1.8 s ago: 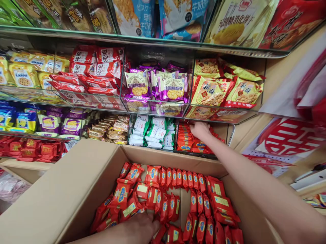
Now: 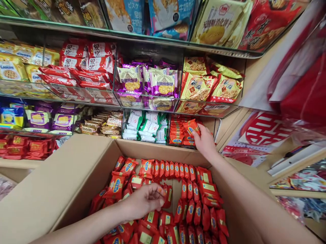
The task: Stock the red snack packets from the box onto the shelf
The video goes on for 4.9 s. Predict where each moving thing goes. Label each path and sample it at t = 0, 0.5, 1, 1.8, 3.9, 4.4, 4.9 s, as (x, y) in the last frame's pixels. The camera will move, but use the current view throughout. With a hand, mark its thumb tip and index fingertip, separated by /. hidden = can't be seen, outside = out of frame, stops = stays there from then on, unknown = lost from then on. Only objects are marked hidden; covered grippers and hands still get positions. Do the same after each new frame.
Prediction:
red snack packet: hidden hidden hidden hidden (176, 181) (173, 190) (176, 176)
left hand: (167, 203)/(164, 200) (159, 234)/(165, 228) (151, 232)/(153, 231) (149, 239)/(161, 220) unknown

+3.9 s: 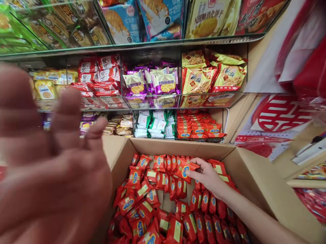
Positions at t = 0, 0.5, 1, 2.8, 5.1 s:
red snack packet: (186, 170) (185, 179) (186, 166) hidden hidden
right hand: (187, 171)/(189, 166) (183, 179)/(182, 170) (189, 168)/(190, 163) unknown

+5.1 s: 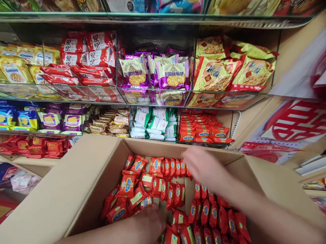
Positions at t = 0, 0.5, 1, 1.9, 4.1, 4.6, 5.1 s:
red snack packet: hidden hidden (175, 210) (181, 194) hidden hidden hidden
right hand: (186, 163)/(182, 162) outside outside (184, 195)/(183, 182) (182, 178)/(181, 179) outside/(177, 222) unknown

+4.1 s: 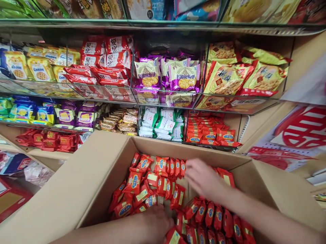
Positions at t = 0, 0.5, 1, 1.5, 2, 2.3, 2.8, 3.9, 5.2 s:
red snack packet: hidden hidden hidden hidden (181, 192) (186, 194) (183, 186) (185, 182) hidden
right hand: (188, 176)/(187, 177) outside/(180, 220) unknown

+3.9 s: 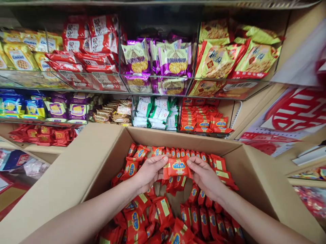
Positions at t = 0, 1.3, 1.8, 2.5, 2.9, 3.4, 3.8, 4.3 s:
red snack packet: hidden hidden hidden (173, 200) (181, 173) (180, 173) (180, 177) (177, 171)
left hand: (170, 158)/(172, 157) (176, 186)/(179, 187) unknown

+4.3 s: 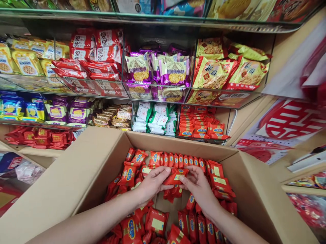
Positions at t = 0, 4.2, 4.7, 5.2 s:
left hand: (172, 169)/(174, 170) (169, 231)/(169, 230) (169, 230)/(169, 231) unknown

